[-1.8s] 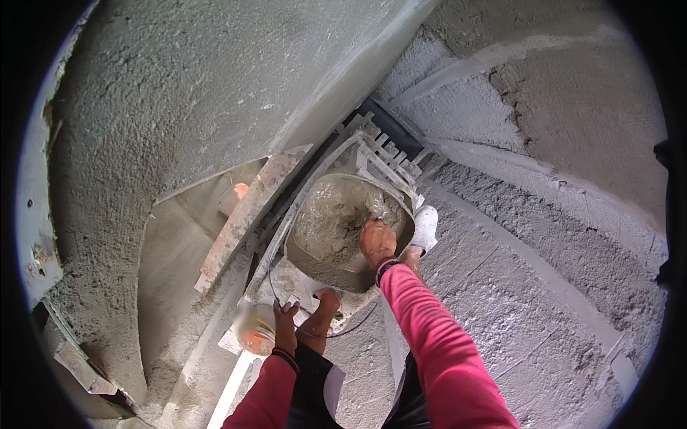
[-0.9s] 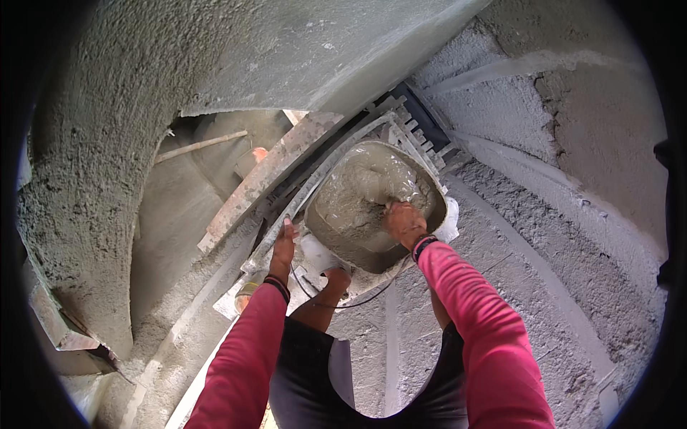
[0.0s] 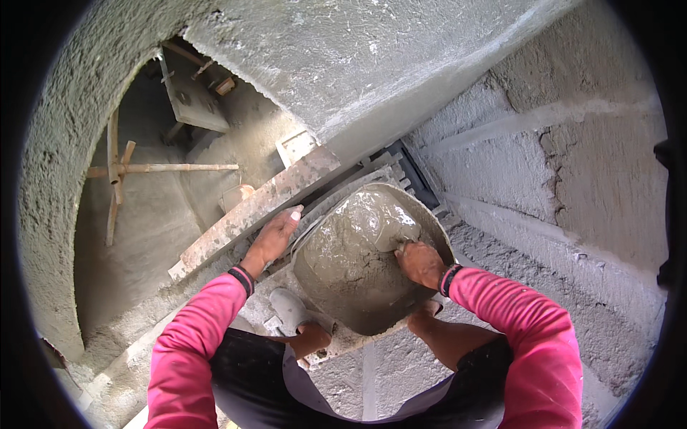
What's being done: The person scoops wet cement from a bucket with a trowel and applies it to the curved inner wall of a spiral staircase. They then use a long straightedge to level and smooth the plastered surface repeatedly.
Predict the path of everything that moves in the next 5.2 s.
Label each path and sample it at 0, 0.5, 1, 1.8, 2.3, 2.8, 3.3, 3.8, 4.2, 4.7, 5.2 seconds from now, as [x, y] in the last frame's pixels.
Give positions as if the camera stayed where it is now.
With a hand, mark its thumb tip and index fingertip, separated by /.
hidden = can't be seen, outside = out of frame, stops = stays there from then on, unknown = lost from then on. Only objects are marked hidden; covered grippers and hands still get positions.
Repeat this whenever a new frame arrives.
pointed steel trowel with pale handle: [395, 246] [391, 251] [402, 233] [488, 168] [494, 139] [489, 190] [384, 232] [395, 222] [453, 191] [472, 141] [567, 145]
left hand: [296, 215]/[298, 208] [300, 183]/[297, 176] [304, 183]/[303, 175] [306, 204]/[307, 202] [298, 209]/[298, 201] [313, 197]/[311, 191] [324, 199]/[321, 193] [320, 198]/[319, 195] [312, 202]/[309, 194] [307, 211]/[304, 199] [316, 209]/[310, 194]
right hand: [397, 258]/[408, 257] [409, 264]/[425, 271] [411, 247]/[421, 245] [511, 201]/[516, 191] [512, 155]/[509, 157] [521, 222]/[521, 211] [403, 250]/[414, 256] [418, 251]/[429, 239] [481, 225]/[488, 215] [495, 165]/[494, 162] [574, 180]/[572, 181]

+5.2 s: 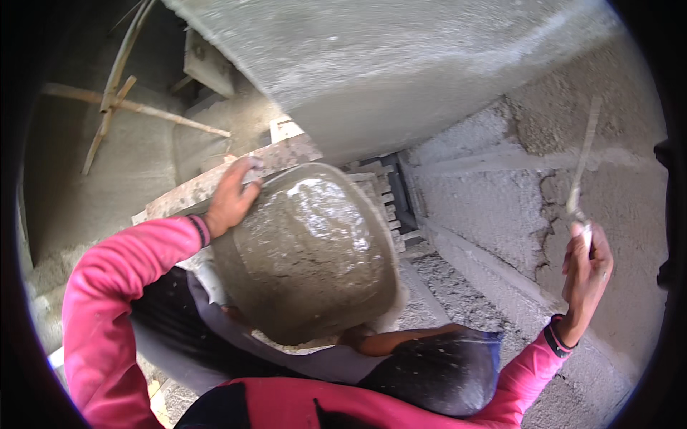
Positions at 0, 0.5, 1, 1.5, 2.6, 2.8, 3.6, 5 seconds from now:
pointed steel trowel with pale handle: [579, 182] [327, 235] [348, 224] [461, 175] [325, 258] [323, 231] [362, 227] [503, 132]
left hand: [257, 182]/[258, 165] [272, 179]/[272, 165] [275, 177]/[274, 162] [259, 180]/[256, 161] [269, 181]/[262, 159] [272, 177]/[263, 158] [269, 173]/[265, 158] [241, 181]/[241, 159]
right hand: [578, 227]/[574, 229] [338, 262]/[355, 256] [365, 271]/[380, 258] [482, 220]/[495, 209] [366, 286]/[381, 274] [335, 261]/[352, 256] [395, 279]/[409, 265] [508, 151]/[514, 155]

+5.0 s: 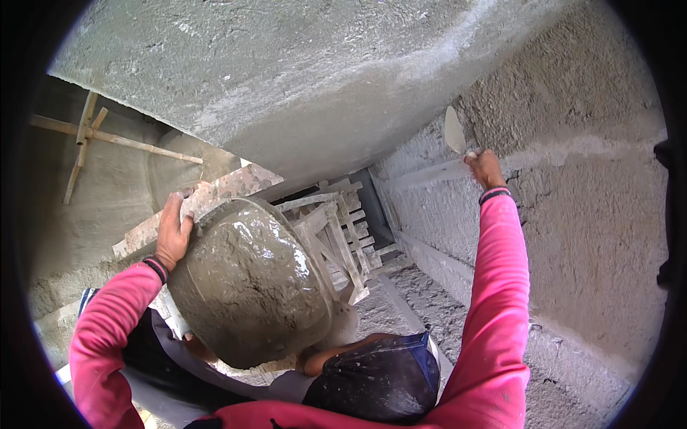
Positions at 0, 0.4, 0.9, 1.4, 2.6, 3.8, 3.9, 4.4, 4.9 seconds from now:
pointed steel trowel with pale handle: [457, 137] [493, 125] [452, 152] [515, 144] [296, 253] [623, 175] [617, 176] [483, 174] [533, 157]
left hand: [188, 215]/[187, 194] [187, 215]/[187, 193] [185, 215]/[186, 193] [191, 217]/[188, 193] [215, 208]/[212, 188] [192, 206]/[190, 185] stops
right hand: [464, 157]/[472, 160] [498, 149]/[505, 150] [478, 184]/[483, 171] [521, 169]/[517, 174] [305, 283]/[324, 276] [590, 200]/[584, 198] [591, 209]/[585, 205] [491, 194]/[502, 190] [540, 190]/[546, 189]

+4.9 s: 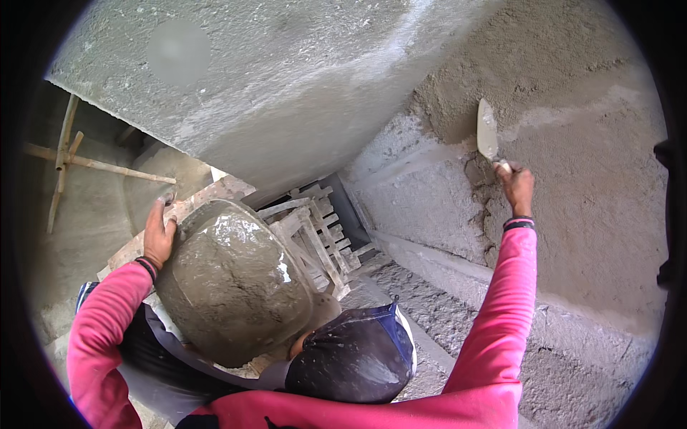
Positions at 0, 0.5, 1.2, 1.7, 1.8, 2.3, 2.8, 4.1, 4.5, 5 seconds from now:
pointed steel trowel with pale handle: [488, 137] [452, 133] [265, 238] [258, 257] [267, 253] [247, 258] [348, 202] [475, 89] [466, 103] [242, 277]
left hand: [171, 219]/[168, 197] [174, 218]/[169, 197] [187, 217]/[179, 195] [191, 215]/[186, 196] [192, 215]/[187, 196] [191, 214]/[182, 193] [177, 220]/[172, 196] [173, 222]/[170, 199] [174, 221]/[172, 197] [185, 216]/[178, 193]
right hand: [498, 166]/[505, 165] [484, 175]/[489, 165] [321, 258]/[330, 247] [268, 279]/[282, 269] [279, 277]/[292, 269] [289, 292]/[297, 277] [395, 221]/[397, 215] [489, 122]/[496, 117] [483, 131]/[480, 140] [277, 287]/[288, 274]

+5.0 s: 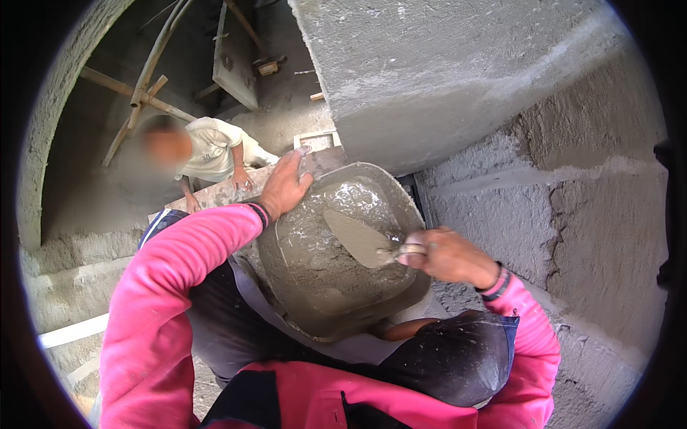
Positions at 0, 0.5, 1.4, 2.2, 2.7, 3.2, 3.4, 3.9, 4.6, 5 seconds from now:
pointed steel trowel with pale handle: [368, 245] [379, 229] [505, 194] [347, 233] [383, 217] [405, 223] [443, 233] [621, 198] [633, 168] [540, 171]
left hand: [307, 174]/[301, 150] [315, 172]/[307, 149] [298, 175]/[294, 147] [312, 173]/[304, 149] [318, 174]/[310, 150] [304, 172]/[299, 148] [300, 172]/[297, 148] [295, 173]/[296, 147] stops
right hand: [408, 259]/[414, 250] [391, 255]/[401, 242] [542, 213]/[538, 211] [370, 255]/[383, 251] [401, 250]/[409, 242] [447, 264]/[459, 246] [494, 272]/[496, 255] [620, 230]/[617, 227] [635, 200]/[638, 205] [564, 209]/[558, 204]

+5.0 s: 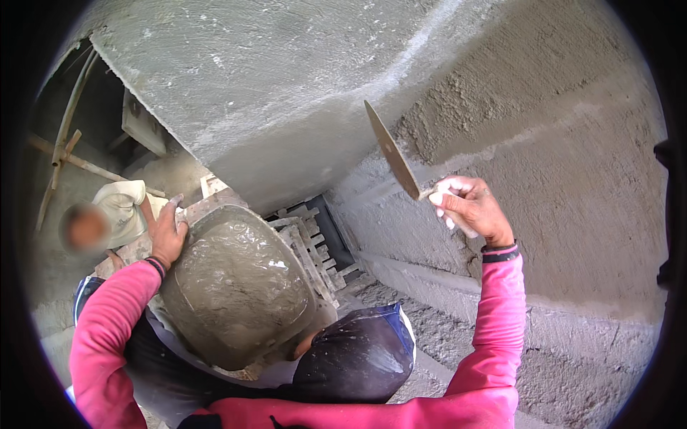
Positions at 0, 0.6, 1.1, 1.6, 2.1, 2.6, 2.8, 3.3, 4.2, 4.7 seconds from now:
pointed steel trowel with pale handle: [404, 172] [382, 191] [258, 284] [245, 270] [267, 247] [351, 205] [416, 170] [486, 128] [258, 296] hidden
left hand: [181, 223]/[179, 198] [187, 219]/[181, 192] [136, 188]/[143, 170] [151, 202]/[161, 184] [148, 216]/[157, 199] [155, 192]/[159, 179] [147, 192]/[149, 180] [154, 181]/[158, 166] [60, 327]/[53, 320] [114, 237]/[118, 204]
right hand: [439, 202]/[434, 199] [423, 230]/[421, 224] [286, 293]/[288, 277] [257, 289]/[269, 293] [289, 284]/[296, 270] [401, 258]/[413, 232] [466, 200]/[462, 195] [503, 164]/[499, 162] [274, 280]/[260, 259] unknown

